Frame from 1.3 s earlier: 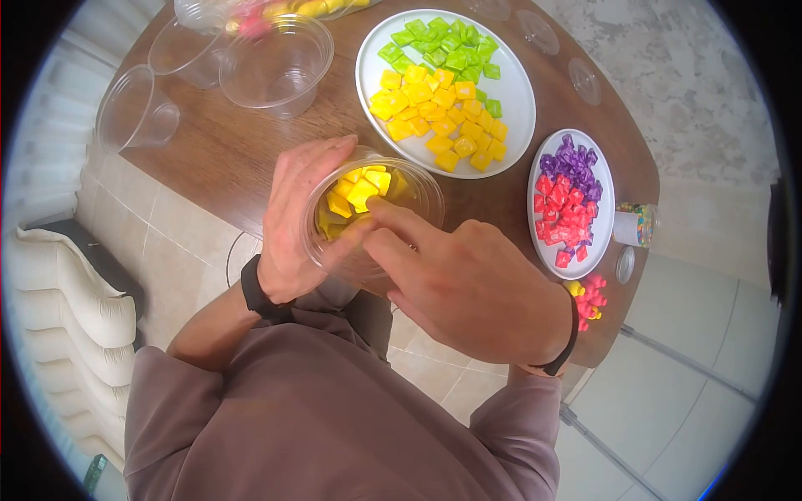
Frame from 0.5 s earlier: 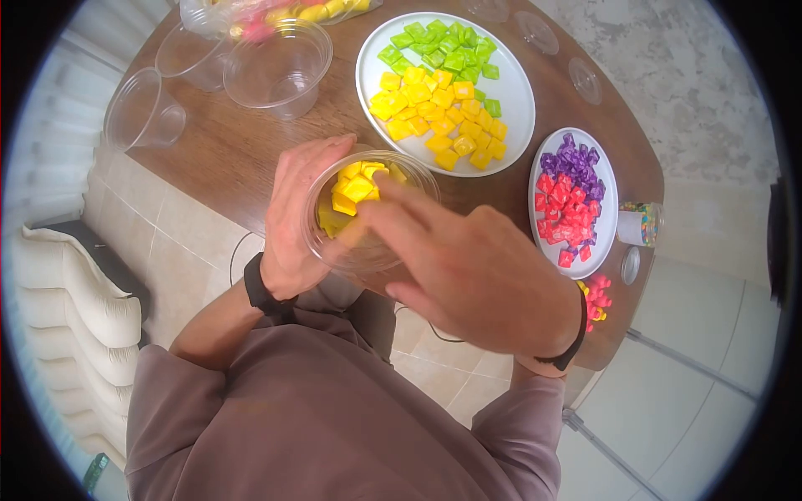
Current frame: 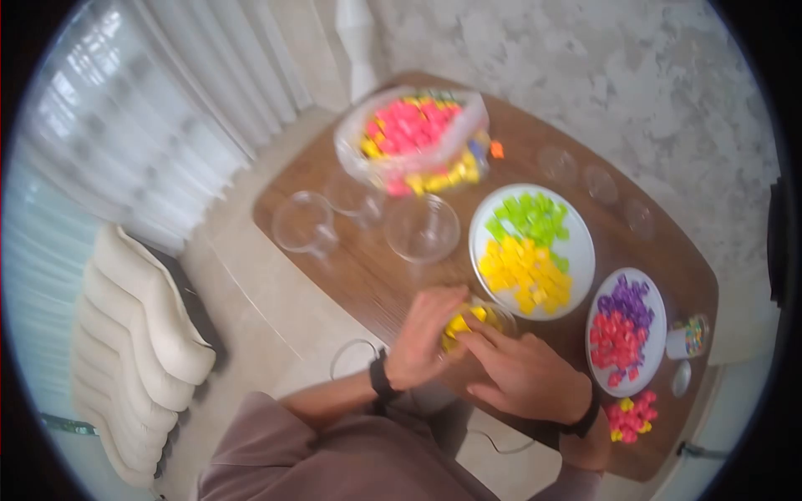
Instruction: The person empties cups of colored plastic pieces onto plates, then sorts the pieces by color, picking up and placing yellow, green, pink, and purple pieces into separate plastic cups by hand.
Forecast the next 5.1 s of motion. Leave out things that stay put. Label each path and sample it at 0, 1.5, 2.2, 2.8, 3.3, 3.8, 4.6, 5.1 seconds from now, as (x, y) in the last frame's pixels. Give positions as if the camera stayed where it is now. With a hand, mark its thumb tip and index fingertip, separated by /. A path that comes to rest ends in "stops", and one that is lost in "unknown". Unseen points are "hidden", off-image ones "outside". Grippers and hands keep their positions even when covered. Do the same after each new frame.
left hand: (471, 342)/(468, 298) (472, 343)/(462, 279) (468, 364)/(443, 287) (261, 473)/(265, 470) (235, 489)/(237, 487) (227, 484)/(229, 481) (243, 460)/(242, 455) (352, 357)/(355, 363)
right hand: (477, 390)/(466, 339) (407, 421)/(416, 422) (404, 405)/(408, 396) (414, 406)/(419, 404) stops

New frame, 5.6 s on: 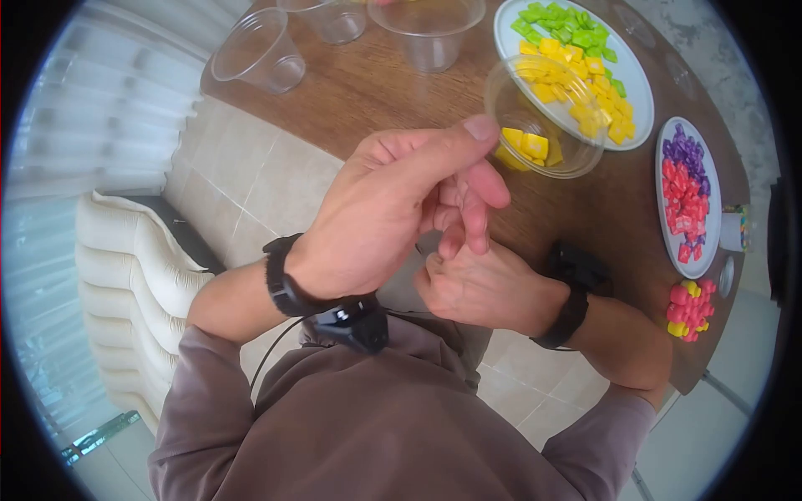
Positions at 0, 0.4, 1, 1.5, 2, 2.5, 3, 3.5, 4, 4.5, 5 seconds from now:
clear plastic cup with yellow pieces: (541, 123) (541, 123) (541, 123) (541, 123) (531, 139) (535, 173) (519, 168) (597, 200) (545, 184) (551, 168) (567, 153)
left hand: (469, 117)/(488, 208) (469, 247)/(466, 239) (457, 202)/(445, 203) (487, 205)/(446, 81) (523, 191)/(497, 80) (514, 225)/(522, 123) (494, 212)/(516, 130) (596, 268)/(601, 164) (510, 226)/(532, 138) (527, 219)/(537, 123) unknown
right hand: (446, 289)/(455, 282) (432, 287)/(443, 285) (434, 296)/(439, 285) (436, 372)/(453, 352) (594, 321)/(620, 298) (635, 147)/(645, 121) (572, 80)/(576, 82) (581, 94)/(583, 90) (618, 97)/(616, 80) (713, 168)/(729, 97) unknown

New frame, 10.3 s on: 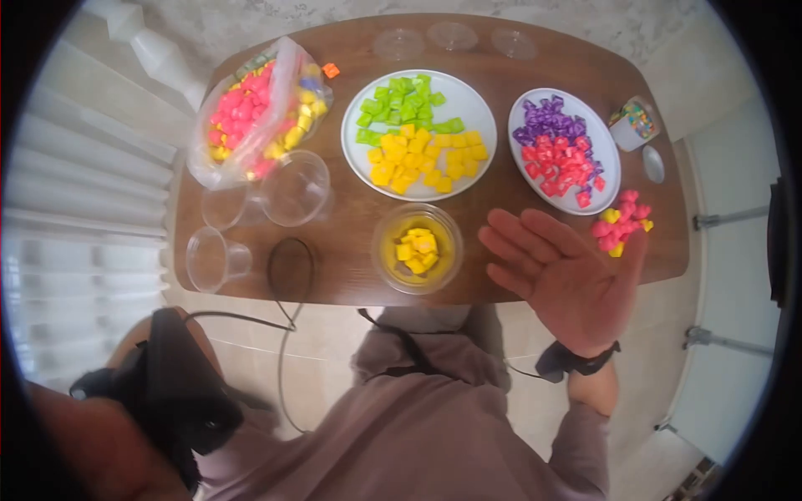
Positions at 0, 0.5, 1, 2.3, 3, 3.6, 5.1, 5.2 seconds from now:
right hand: (644, 226)/(527, 210) (658, 205)/(543, 162) (676, 198)/(571, 138) (437, 158)/(457, 152) (432, 180)/(440, 162) (429, 173)/(433, 157) (439, 147)/(444, 140) (440, 143)/(445, 139)

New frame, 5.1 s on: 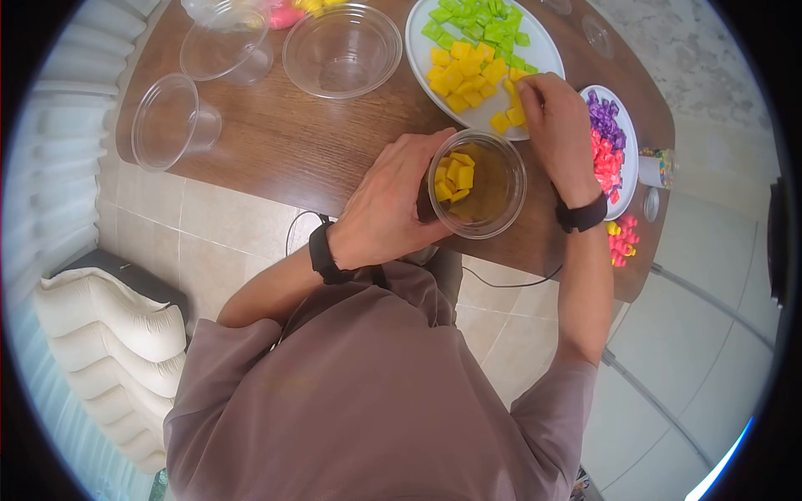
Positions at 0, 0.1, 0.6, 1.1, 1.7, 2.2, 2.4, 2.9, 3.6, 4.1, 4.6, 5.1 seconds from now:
yellow square plastic piece: (500, 123) (500, 123) (500, 123) (500, 123) (500, 123) (500, 123) (500, 118) (495, 171) (460, 196) stops
yellow square plastic piece: hidden hidden hidden hidden hidden (534, 111) (534, 111) (534, 111) (542, 107) (538, 107) (547, 118) (473, 179)
right hand: (519, 88)/(523, 84) (529, 88)/(531, 85) (511, 111)/(518, 98) (527, 112)/(527, 87) (520, 128)/(533, 119) (538, 128)/(548, 117) (504, 126)/(519, 114) (544, 141)/(547, 133) (536, 117)/(549, 94) (536, 118)/(549, 110) (544, 125)/(553, 114) (540, 106)/(545, 91)

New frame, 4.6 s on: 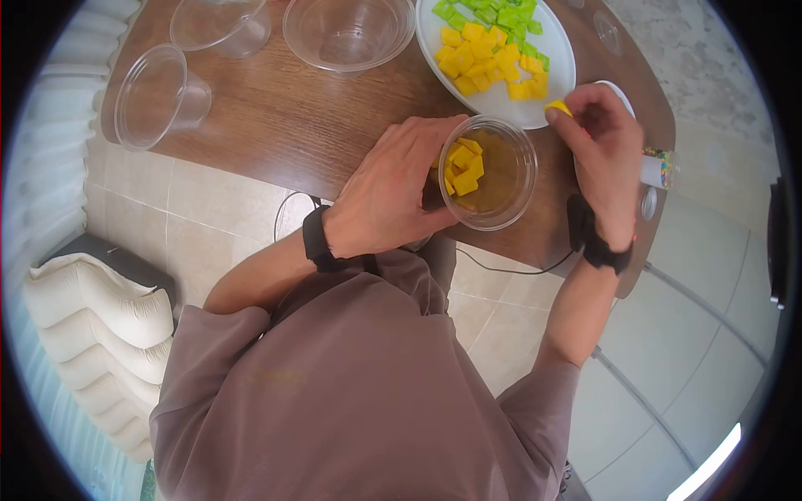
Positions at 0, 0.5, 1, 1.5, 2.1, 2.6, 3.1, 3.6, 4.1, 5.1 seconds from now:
yellow square plastic piece: (558, 109) (478, 167) hidden hidden hidden hidden hidden hidden hidden hidden
yellow square plastic piece: (541, 78) (541, 82) (546, 105) hidden hidden hidden hidden hidden hidden hidden
yellow square plastic piece: (534, 65) (534, 65) (534, 65) (534, 65) (534, 65) (530, 66) (553, 67) hidden hidden hidden
yellow square plastic piece: hidden hidden (539, 76) (539, 76) (539, 76) (539, 76) (539, 76) (539, 76) (542, 78) (577, 157)
right hand: (554, 117)/(564, 106) (550, 96)/(555, 82) (546, 119)/(555, 94) (530, 104)/(530, 80) (556, 113)/(558, 90) (529, 76)/(536, 58) (550, 84)/(564, 60) (571, 110)/(575, 87) (542, 90)/(547, 75) (563, 169)/(580, 150)

